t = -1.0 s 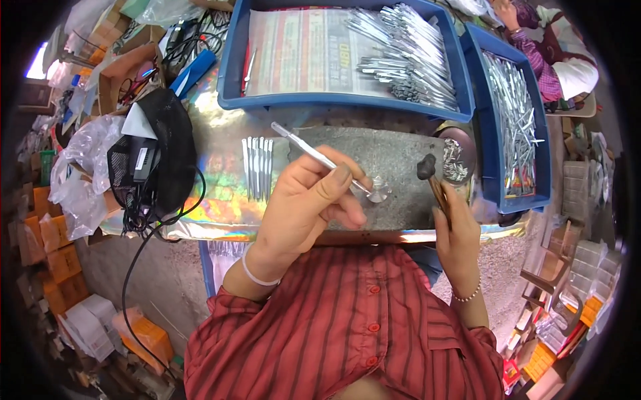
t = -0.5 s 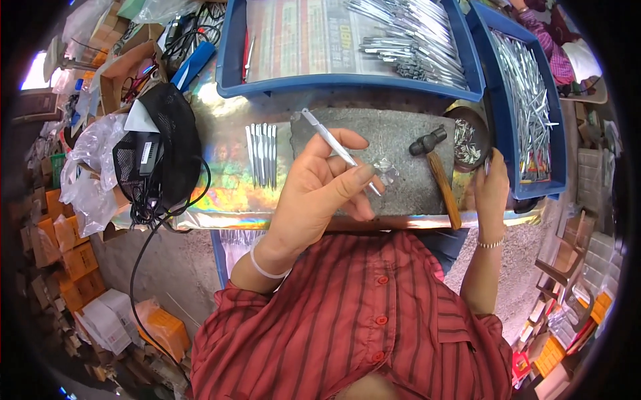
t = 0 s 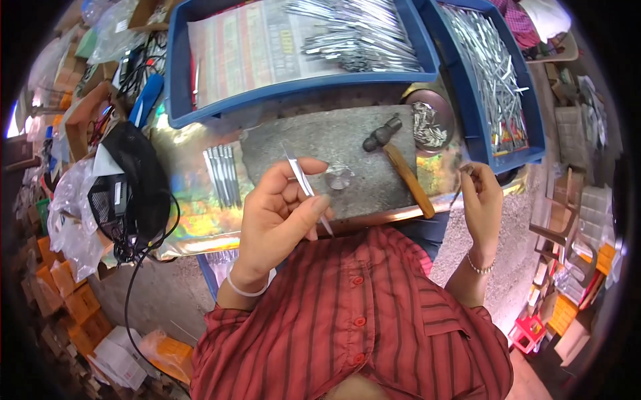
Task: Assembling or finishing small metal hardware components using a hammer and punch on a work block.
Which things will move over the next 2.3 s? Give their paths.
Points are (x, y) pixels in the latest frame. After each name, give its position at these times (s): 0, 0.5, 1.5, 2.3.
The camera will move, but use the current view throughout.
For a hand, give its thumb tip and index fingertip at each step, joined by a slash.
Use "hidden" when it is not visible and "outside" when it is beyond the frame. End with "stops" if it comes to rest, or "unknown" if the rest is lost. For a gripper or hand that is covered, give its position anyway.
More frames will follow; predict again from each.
flat silver metal handle: (306, 187) (356, 209) (353, 213) (354, 214)
thin silver metal strip: (459, 190) (382, 227) (364, 208) (365, 204)
left hand: (319, 195)/(324, 174) (347, 228)/(354, 202) (346, 229)/(348, 218) (354, 231)/(350, 223)
right hand: (471, 174)/(467, 174) (401, 203)/(383, 202) (357, 217)/(357, 197) (358, 214)/(363, 205)

